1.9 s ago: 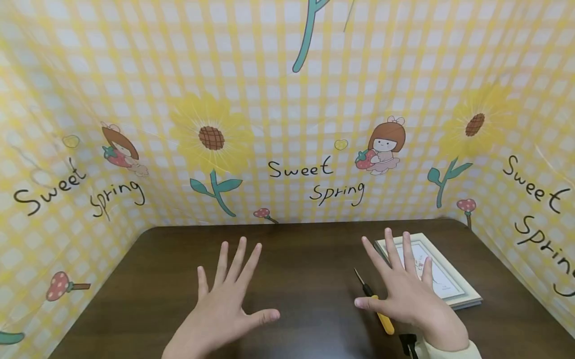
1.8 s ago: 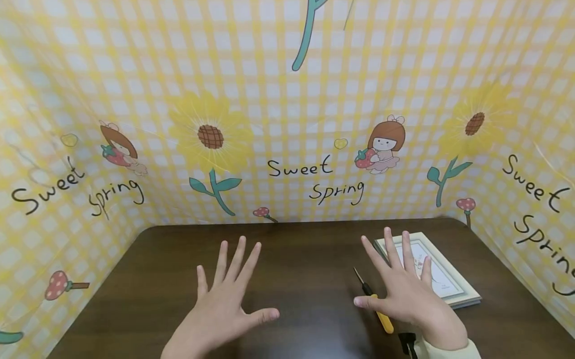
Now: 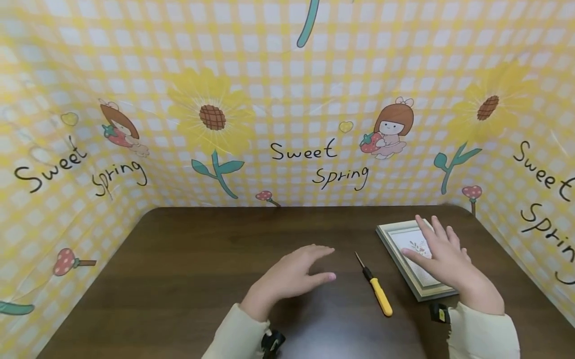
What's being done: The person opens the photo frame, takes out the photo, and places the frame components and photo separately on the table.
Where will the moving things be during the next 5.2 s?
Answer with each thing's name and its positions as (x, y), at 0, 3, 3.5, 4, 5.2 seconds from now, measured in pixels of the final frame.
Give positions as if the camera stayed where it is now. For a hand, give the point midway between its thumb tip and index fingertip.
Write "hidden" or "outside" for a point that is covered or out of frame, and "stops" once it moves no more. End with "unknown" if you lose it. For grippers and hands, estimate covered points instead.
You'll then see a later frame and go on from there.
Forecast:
photo frame: (418, 257) (404, 248) (390, 241) (380, 241) (352, 244)
left hand: (323, 260) (371, 252) (360, 247) (350, 246) (317, 248)

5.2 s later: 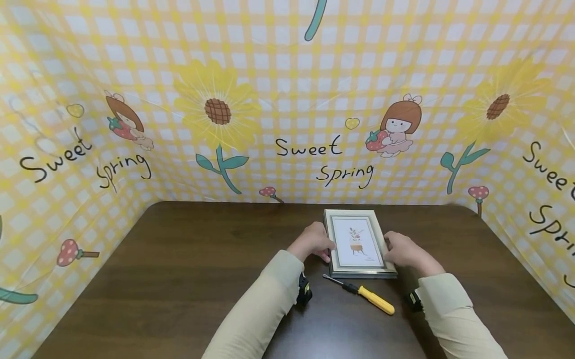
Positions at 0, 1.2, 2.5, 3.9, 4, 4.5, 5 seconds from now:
photo frame: (358, 242) (322, 242) (314, 253) (315, 252) (315, 252) (313, 250) (314, 247)
left hand: (320, 245) (286, 242) (277, 252) (276, 270) stops

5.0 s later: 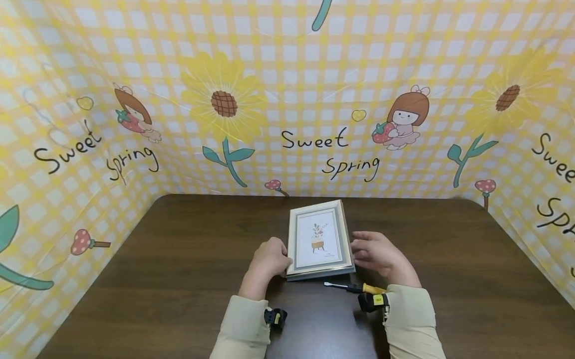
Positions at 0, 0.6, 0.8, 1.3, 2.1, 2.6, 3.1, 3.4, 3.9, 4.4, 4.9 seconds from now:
photo frame: (319, 239) (323, 236) (324, 235) (329, 232) (336, 229) (334, 227) (329, 225) (325, 225) (322, 225) (316, 224) (311, 224)
left hand: (280, 261) (285, 259) (287, 259) (292, 258) (298, 249) (314, 233) (314, 224) (317, 225) (314, 223) (307, 223) (303, 223)
right hand: (342, 239) (340, 235) (340, 232) (342, 226) (346, 220) (341, 215) (338, 207) (334, 207) (327, 207) (318, 210) (311, 212)

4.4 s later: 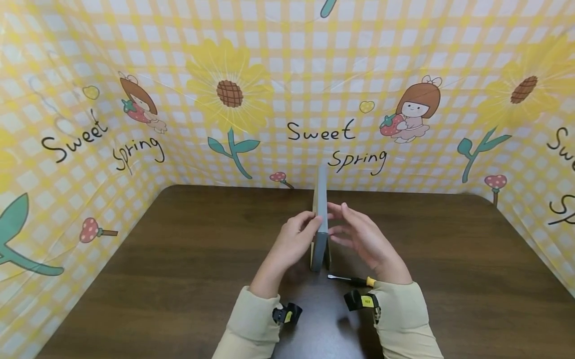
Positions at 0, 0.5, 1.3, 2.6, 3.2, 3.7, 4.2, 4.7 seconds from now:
photo frame: (321, 217) (316, 218) (312, 219) (300, 221) (302, 222) (304, 223) (311, 223) (318, 225)
left hand: (312, 216) (308, 216) (301, 216) (276, 218) (274, 224) (274, 225) (279, 226) (283, 230)
right hand: (324, 204) (316, 206) (323, 206) (324, 223) (317, 229) (316, 232) (323, 232) (333, 233)

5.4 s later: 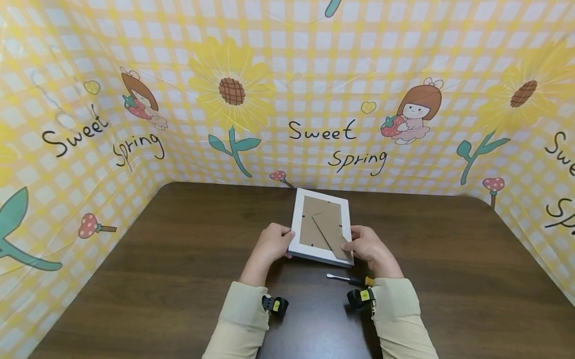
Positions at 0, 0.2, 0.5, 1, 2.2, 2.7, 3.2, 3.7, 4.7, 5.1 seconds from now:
yellow-handled screwdriver: (362, 281) (362, 281) (362, 281) (362, 281) (362, 281) (362, 281) (351, 281) (354, 264) (335, 248) (323, 244)
right hand: (333, 237) (335, 236) (336, 237) (337, 235) (349, 233) (348, 278) (351, 283) (349, 266) (331, 236) (325, 229)

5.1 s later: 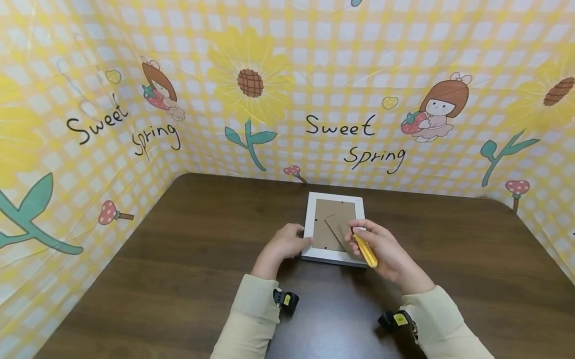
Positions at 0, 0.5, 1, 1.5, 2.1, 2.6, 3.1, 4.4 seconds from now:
yellow-handled screwdriver: (359, 242) (356, 232) (368, 229) (372, 228) (377, 212) (365, 211) (371, 216) (351, 223)
left hand: (299, 234) (299, 233) (300, 235) (301, 235) (299, 233) (298, 239) (299, 246) (303, 234)
right hand: (340, 226) (339, 228) (369, 217) (374, 213) (382, 190) (379, 201) (380, 204) (356, 210)

